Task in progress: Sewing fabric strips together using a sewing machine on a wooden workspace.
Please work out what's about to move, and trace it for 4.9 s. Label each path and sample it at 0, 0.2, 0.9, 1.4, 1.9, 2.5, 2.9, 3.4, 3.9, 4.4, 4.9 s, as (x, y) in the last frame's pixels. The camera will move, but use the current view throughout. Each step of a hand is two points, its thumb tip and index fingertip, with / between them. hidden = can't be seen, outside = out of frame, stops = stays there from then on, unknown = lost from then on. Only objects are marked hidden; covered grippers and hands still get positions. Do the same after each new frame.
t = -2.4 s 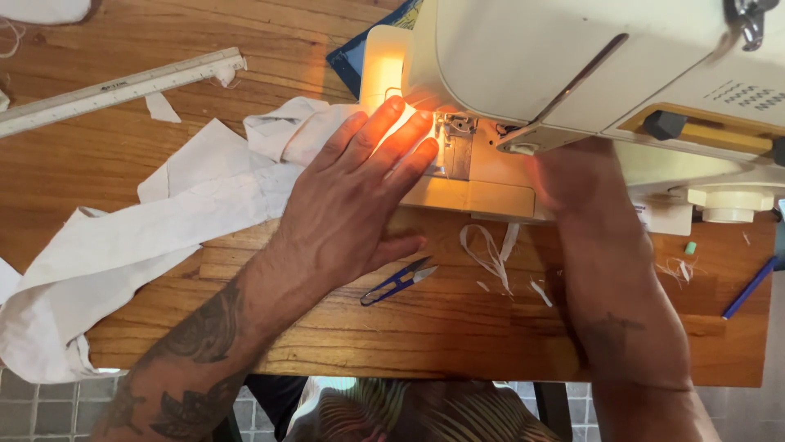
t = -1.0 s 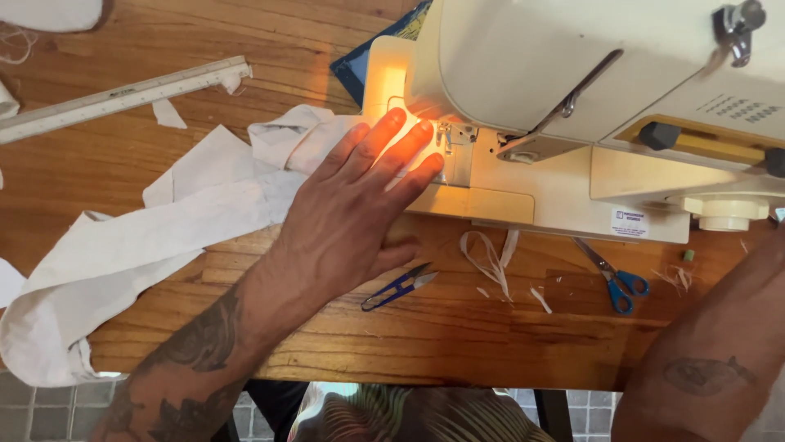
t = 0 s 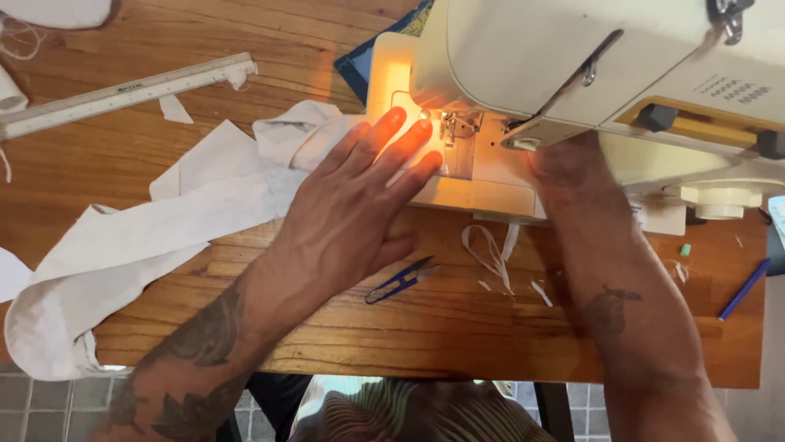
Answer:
small white fabric piece: (406, 140) (402, 153) (416, 147) (419, 147) (417, 150) (417, 150) (407, 158) (403, 176) (389, 151) (375, 124) (376, 161)
blue thread snips: (401, 281) (401, 281) (401, 281) (401, 281) (401, 281) (401, 281) (401, 281) (401, 281) (408, 291) (434, 350) (421, 259)
left hand: (409, 245)/(435, 163) (407, 257)/(434, 171) (420, 244)/(447, 155) (412, 239)/(446, 156) (407, 234)/(444, 160) (408, 240)/(441, 163) (404, 235)/(437, 170) (396, 197)/(405, 201) (388, 147)/(402, 132) (375, 106)/(370, 113) (368, 132)/(389, 140)
right hand: (483, 97)/(539, 117) (483, 89)/(536, 109) (501, 112)/(541, 126) (499, 89)/(530, 94) (504, 92)/(527, 89) (509, 85)/(522, 71) (517, 77)/(525, 54) (487, 227)/(502, 266) (424, 273)/(419, 273) (415, 401)/(410, 386) (425, 270)/(412, 267)

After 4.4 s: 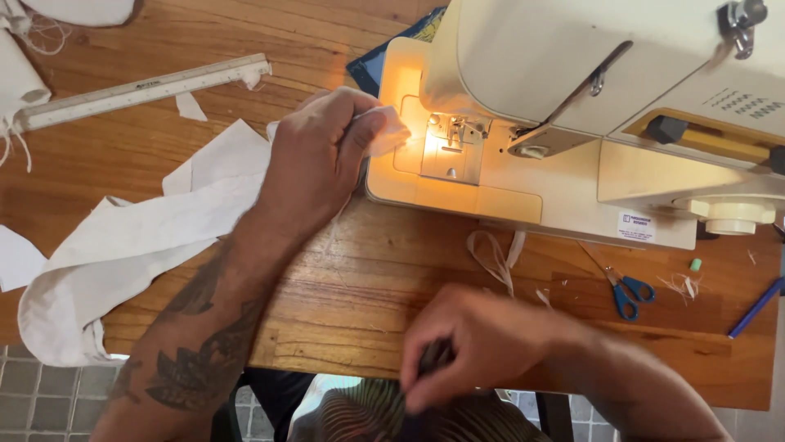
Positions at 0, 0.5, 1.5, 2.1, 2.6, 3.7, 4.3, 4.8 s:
small white fabric piece: (380, 130) (381, 167) (382, 175) (392, 166) (387, 177) hidden (363, 261) (363, 261)
blue thread snips: (432, 359) (422, 267) (425, 170) (432, 163) (428, 163) (435, 290) stops
left hand: (380, 114)/(375, 119) (373, 138)/(393, 147) (393, 142)/(384, 161) (391, 143)/(398, 153) (372, 154)/(392, 163) (408, 335)/(386, 283) (419, 152)/(418, 143) (448, 125)/(413, 129)
right hand: (410, 409)/(406, 394) (425, 278)/(412, 275) (415, 189)/(452, 199) (425, 181)/(456, 196) (418, 176)/(452, 195) (419, 322)/(456, 271) (465, 127)/(489, 111) (470, 133)/(481, 122)

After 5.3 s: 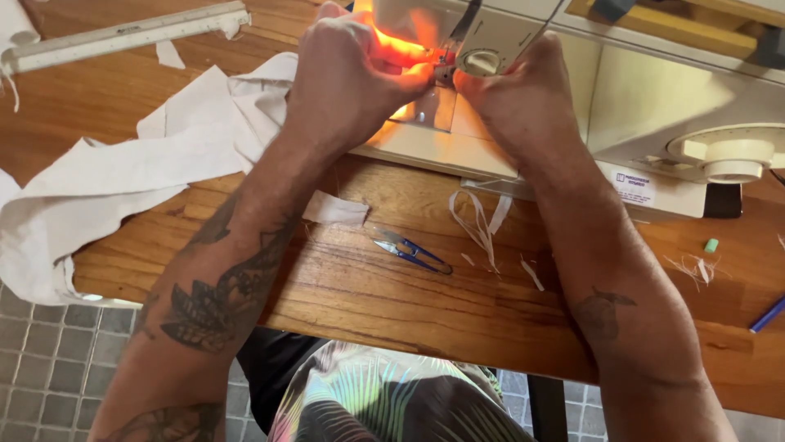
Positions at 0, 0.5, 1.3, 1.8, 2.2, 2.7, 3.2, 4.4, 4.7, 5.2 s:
left hand: (441, 71)/(419, 61) (425, 70)/(410, 61) (436, 67)/(392, 59) (452, 73)/(406, 62) (464, 73)/(413, 57) (460, 75)/(423, 60) (455, 69)/(425, 59) (458, 70)/(437, 60) (458, 64)/(426, 59) (446, 73)/(411, 60)
right hand: (461, 81)/(519, 93) (465, 80)/(518, 92) (468, 67)/(468, 37) (475, 69)/(501, 43) (475, 67)/(489, 43) (479, 73)/(503, 26) (514, 84)/(507, 68) (515, 67)/(536, 65) (570, 75)/(565, 72) (522, 61)/(535, 35)

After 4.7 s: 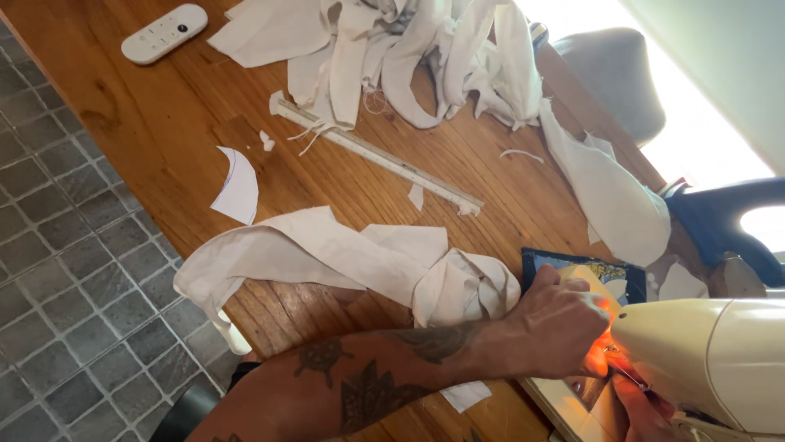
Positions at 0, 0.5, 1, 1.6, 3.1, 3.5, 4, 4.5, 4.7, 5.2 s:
small white fabric piece: (465, 394) (465, 394) (465, 394) (465, 394) (465, 394) (465, 394) (465, 394) (448, 400) (456, 413) (486, 434)
left hand: (614, 373)/(583, 342) (602, 371)/(573, 334) (564, 348)/(553, 331) (539, 326)/(521, 307) (551, 359)/(541, 355) (537, 347)/(536, 354) (559, 340)/(581, 321) (447, 402)/(453, 390) (451, 429)/(468, 410) outside/(498, 406)
right hand: (614, 375)/(610, 369) (617, 367)/(631, 355) (603, 384)/(608, 350) (602, 373)/(621, 367) (623, 384)/(633, 380) (624, 379)/(614, 377) (615, 377)/outside outside/(504, 416) (467, 435)/(481, 434) (583, 436)/outside

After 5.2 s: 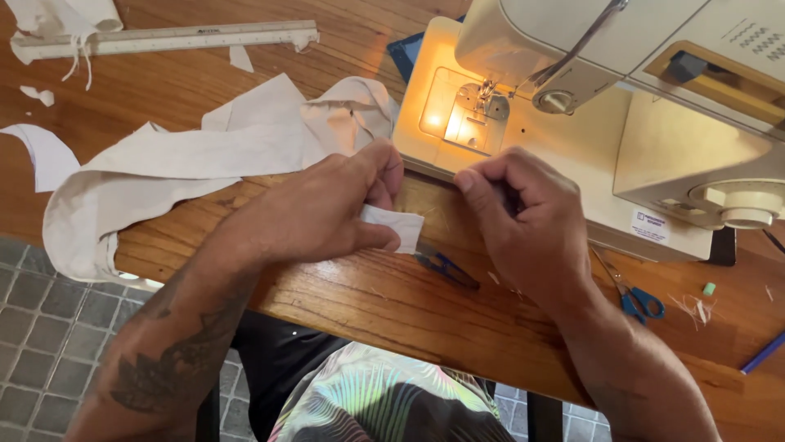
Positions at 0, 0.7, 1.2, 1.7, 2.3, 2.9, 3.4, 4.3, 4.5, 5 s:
small white fabric piece: (390, 228) (414, 228) (413, 222) (404, 226) (398, 233) (351, 195) (376, 209) (378, 224) (376, 228) (381, 231)
left hand: (392, 245)/(389, 199) (421, 243)/(429, 186) (426, 236)/(427, 187) (414, 244)/(424, 183) (422, 216)/(399, 227) (352, 163)/(355, 165) (384, 179)/(386, 177) (387, 210)/(366, 190) (382, 210)/(372, 195) (385, 222)/(383, 206)
right hand: (464, 174)/(467, 191) (433, 191)/(434, 211) (430, 200)/(437, 209) (446, 191)/(434, 197) (482, 192)/(485, 210) (439, 258)/(453, 268) (406, 227)/(413, 182) (406, 220)/(412, 226) (407, 224)/(411, 231) (412, 229)/(418, 237)

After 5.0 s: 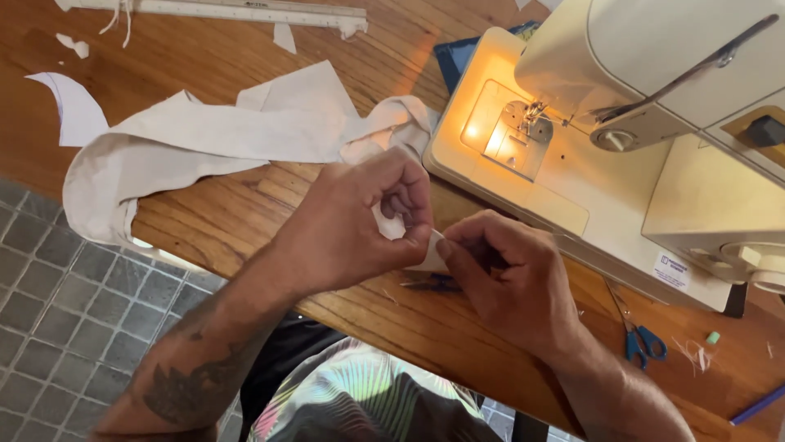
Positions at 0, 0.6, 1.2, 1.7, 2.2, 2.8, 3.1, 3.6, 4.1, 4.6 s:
small white fabric piece: (411, 241) (418, 235) (420, 239) (434, 278) (424, 281) (419, 283) (392, 247) (454, 193) (467, 168) (492, 161)
blue thread snips: (433, 282) (433, 282) (446, 274) (484, 255) (469, 257) (471, 254) (477, 273) (487, 302) stops
left hand: (420, 234)/(422, 220) (436, 225)/(437, 225) (417, 201)/(416, 215) (445, 236)/(438, 247) (441, 235)/(436, 245) (444, 229)/(445, 233) (413, 181)/(407, 174) (490, 123)/(485, 108) (491, 90)/(475, 91) (520, 116)/(510, 89)
right hand: (443, 244)/(448, 252) (448, 235)/(450, 242) (459, 278)/(477, 296) (498, 260)/(515, 273) (479, 252)/(465, 280) (481, 242)/(476, 284) (460, 291)/(479, 296) (454, 214)/(481, 175) (490, 185)/(493, 173) (453, 196)/(490, 153)

